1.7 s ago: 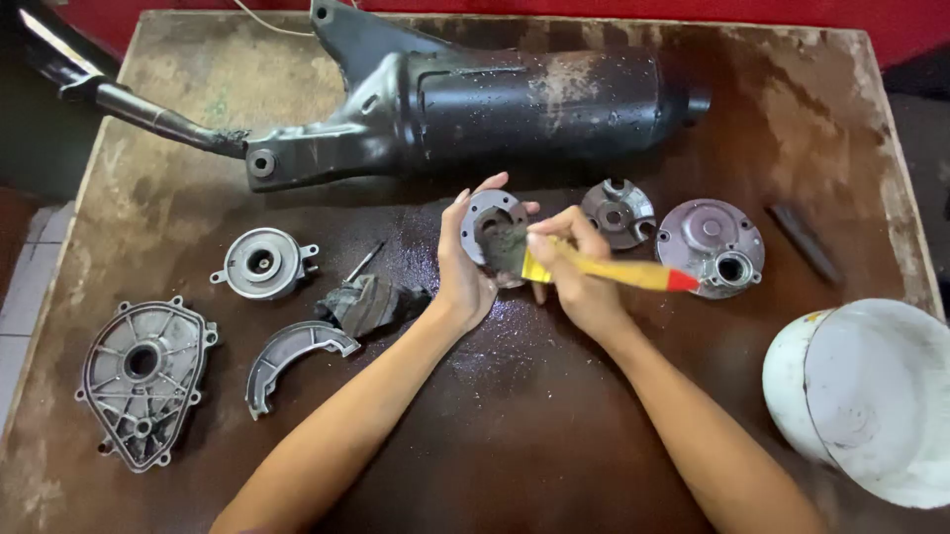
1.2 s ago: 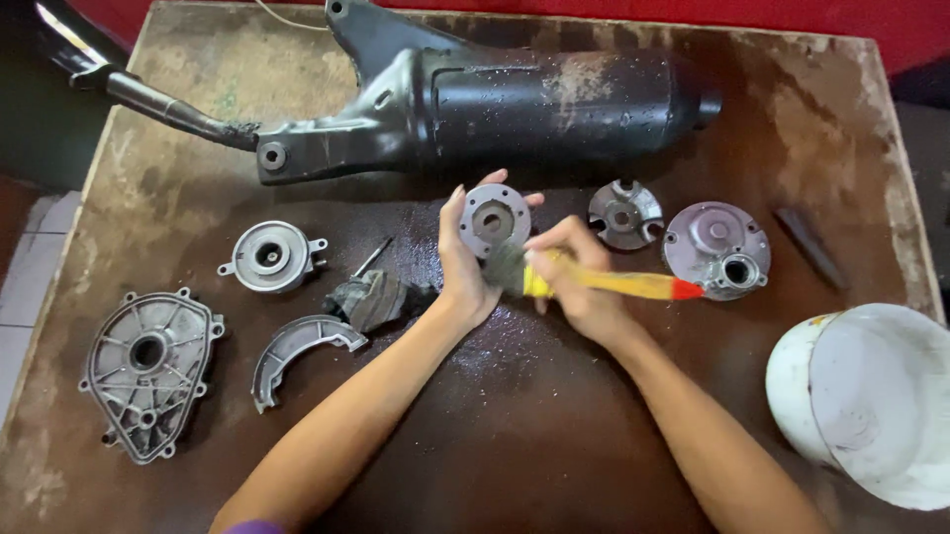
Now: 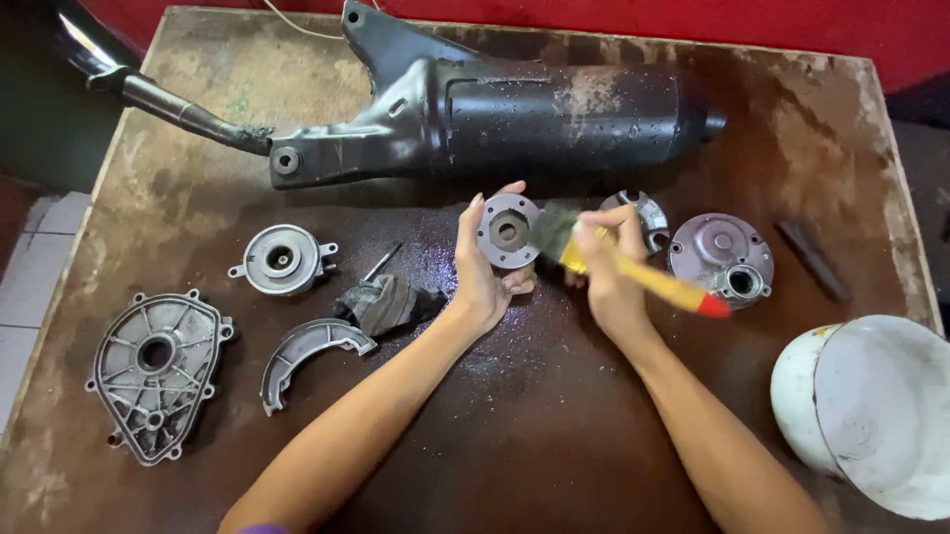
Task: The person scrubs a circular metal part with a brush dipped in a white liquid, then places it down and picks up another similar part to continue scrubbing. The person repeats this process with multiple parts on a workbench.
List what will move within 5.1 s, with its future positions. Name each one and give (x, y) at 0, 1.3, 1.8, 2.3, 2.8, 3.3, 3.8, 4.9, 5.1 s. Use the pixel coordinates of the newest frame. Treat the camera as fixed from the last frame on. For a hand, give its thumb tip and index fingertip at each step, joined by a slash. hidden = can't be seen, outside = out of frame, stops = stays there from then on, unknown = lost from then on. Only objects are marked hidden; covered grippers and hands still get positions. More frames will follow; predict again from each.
right hand: (581, 230)/(585, 225) (582, 229)/(588, 220) (576, 231)/(582, 225) (585, 222)/(590, 218) (584, 223)/(590, 220) (590, 219)/(594, 217) (584, 221)/(584, 220) (560, 240)/(568, 235) (590, 219)/(592, 216)

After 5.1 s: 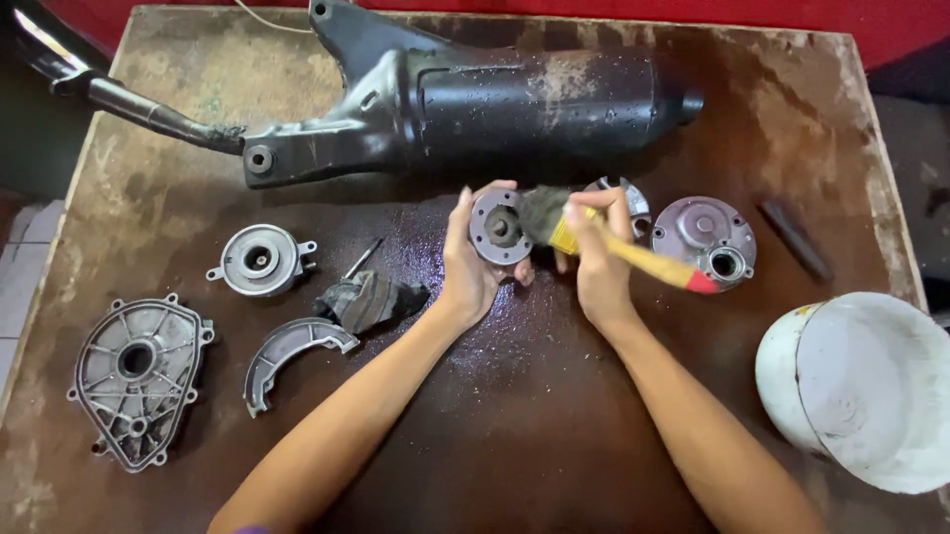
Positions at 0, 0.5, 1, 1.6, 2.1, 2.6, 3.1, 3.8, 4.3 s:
yellow paintbrush with red tip: (620, 248) (625, 244) (609, 253) (631, 252) (623, 252) (635, 255) outside outside (620, 209)
left hand: (463, 194)/(513, 192) (474, 198)/(506, 179) (447, 192)/(507, 184) (459, 205)/(498, 187) (456, 192)/(496, 191) (475, 200)/(523, 179) (449, 182)/(501, 177) (469, 184)/(529, 179) (482, 197)/(537, 195)
right hand: (573, 210)/(576, 207) (575, 208)/(578, 204) (561, 219)/(568, 214) (582, 223)/(588, 217) (571, 220)/(578, 214) (579, 220)/(583, 210) (882, 303)/(883, 302) (865, 267)/(876, 262) (560, 170)/(559, 173)

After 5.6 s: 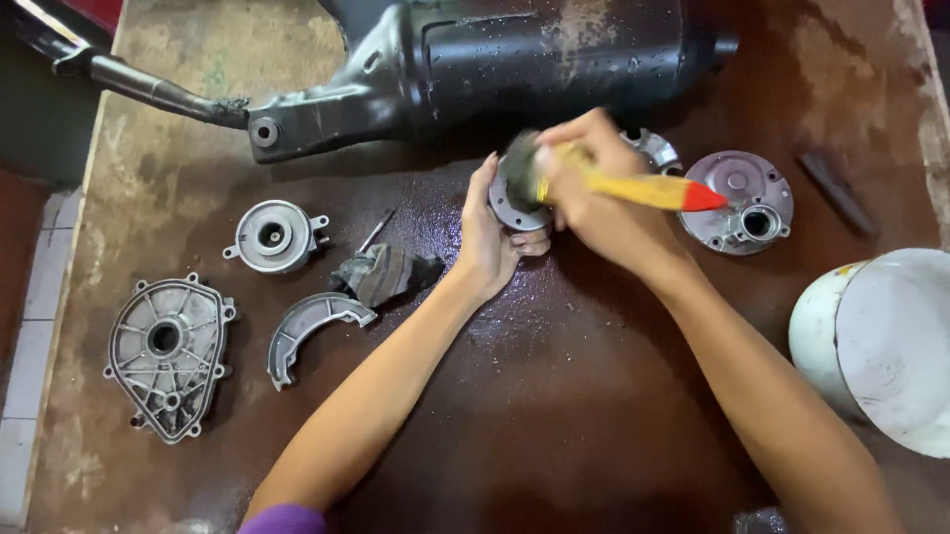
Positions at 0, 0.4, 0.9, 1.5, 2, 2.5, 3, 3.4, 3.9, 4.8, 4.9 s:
yellow paintbrush with red tip: (612, 184) (627, 180) (654, 201) (619, 226) (641, 220) (644, 212) (656, 207) (639, 226) (629, 225) (629, 228) (631, 232)
round metal clutch disc with bolt holes: (521, 194) (527, 198) (520, 185) (529, 199) (520, 198) (518, 199) (519, 192) (526, 196) (520, 200) (537, 205) (547, 199)
left hand: (492, 147)/(546, 183) (485, 161)/(539, 145) (479, 157)/(528, 134) (491, 165)/(537, 147) (480, 164)/(531, 148) (477, 163)/(530, 148) (477, 162)/(525, 141) (483, 171)/(530, 143) (473, 158)/(528, 146) (500, 161)/(553, 154) (500, 157)/(553, 150)
right hand: (546, 155)/(547, 144) (555, 145)/(554, 146) (598, 163)/(596, 159) (565, 203)/(571, 197) (581, 202)/(587, 200) (595, 186)/(595, 185) (597, 181)/(594, 177) (576, 208)/(575, 205) (571, 202)/(573, 205) (567, 201)/(571, 199) (575, 194)/(581, 189)

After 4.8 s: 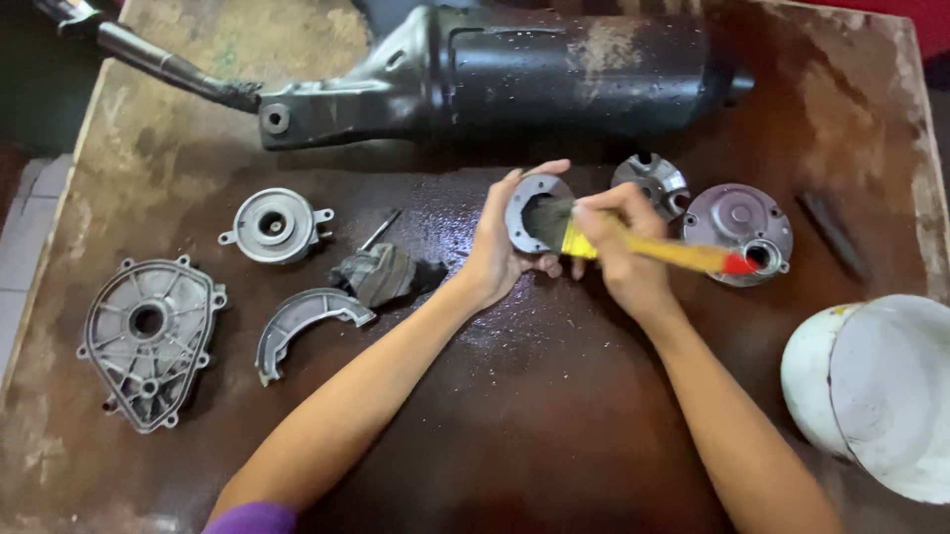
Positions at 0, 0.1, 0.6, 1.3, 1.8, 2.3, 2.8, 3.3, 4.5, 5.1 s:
yellow paintbrush with red tip: (641, 246) (643, 251) (567, 202) (327, 168) (334, 180) (636, 236) outside outside (680, 235) (675, 243)
round metal clutch disc with bolt holes: (539, 214) (539, 210) (437, 230) (206, 212) (215, 202) stops
round silver housing with two tabs: (275, 225) (275, 225) (275, 225) (275, 225) (284, 231) (456, 171) (649, 232) (637, 205) (570, 221) (559, 189)
left hand: (516, 168)/(568, 165) (517, 164)/(568, 162) (459, 202)/(468, 175) (258, 201)/(214, 167) (323, 258)/(254, 211) (480, 205)/(449, 139) (639, 202)/(660, 202) (627, 178)/(622, 125) (525, 164)/(572, 177) (502, 144)/(549, 153)
right hand: (581, 214)/(583, 213) (590, 208)/(595, 204) (506, 198)/(510, 197) (268, 167)/(280, 161) (274, 177)/(288, 172) (545, 175)/(549, 166) (920, 296)/(932, 306) outside (614, 189)/(616, 187) (627, 199)/(632, 199)

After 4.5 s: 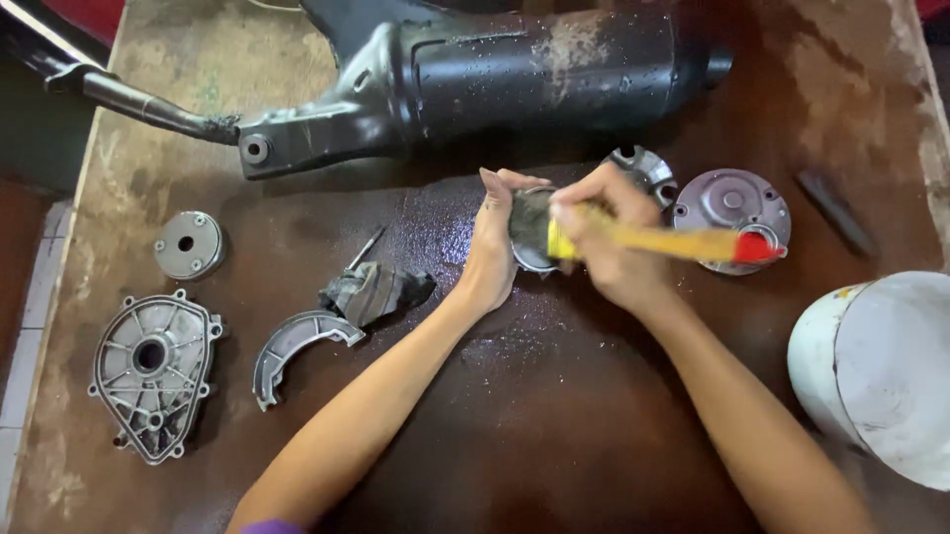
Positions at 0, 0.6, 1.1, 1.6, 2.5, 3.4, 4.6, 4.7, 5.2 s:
yellow paintbrush with red tip: (644, 239) (645, 245) (649, 268) (630, 264) (620, 272) (604, 269) (651, 248) (638, 250) (632, 265)
round silver housing with two tabs: (536, 230) (525, 195) (513, 209) (515, 215) (513, 215) (521, 208) (505, 213) stops
left hand: (485, 177)/(540, 183) (461, 158)/(514, 161) (459, 161)/(505, 164) (473, 171)/(509, 170) (480, 169)/(514, 170) (488, 170)/(517, 175) (471, 171)/(504, 171) stops
right hand: (572, 196)/(576, 193) (592, 204)/(598, 202) (591, 217)/(591, 215) (572, 222)/(572, 218) (572, 219)/(575, 217) (560, 213)/(559, 203) (577, 218)/(571, 211) (584, 220)/(581, 211) (572, 227)/(571, 217)

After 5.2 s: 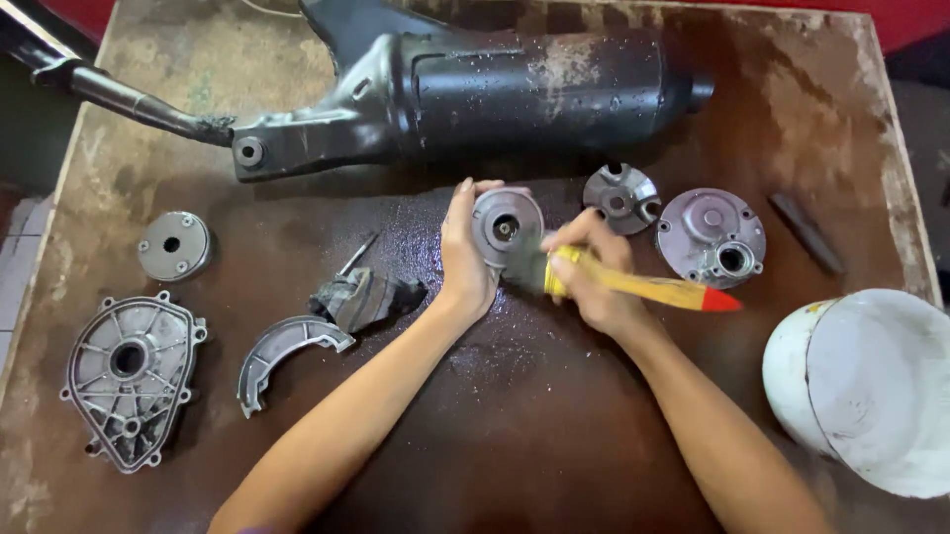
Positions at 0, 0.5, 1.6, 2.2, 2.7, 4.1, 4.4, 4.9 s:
yellow paintbrush with red tip: (620, 282) (629, 275) (634, 259) (610, 286) (613, 280) (627, 262) (647, 270) (625, 277)
round silver housing with two tabs: (506, 227) (507, 231) (511, 226) (525, 237) (524, 242) (506, 227) (506, 238) (507, 236)
left hand: (465, 188)/(497, 191) (468, 185)/(501, 189) (468, 187)/(500, 190) (488, 194)/(518, 200) (491, 193)/(520, 201) (459, 190)/(493, 190) stops
right hand: (564, 244)/(563, 234) (574, 237)/(575, 230) (565, 236)/(563, 228) (554, 238)/(554, 230) (553, 239)/(556, 237) (575, 231)/(570, 226) (591, 227)/(587, 221) (566, 242)/(563, 235)

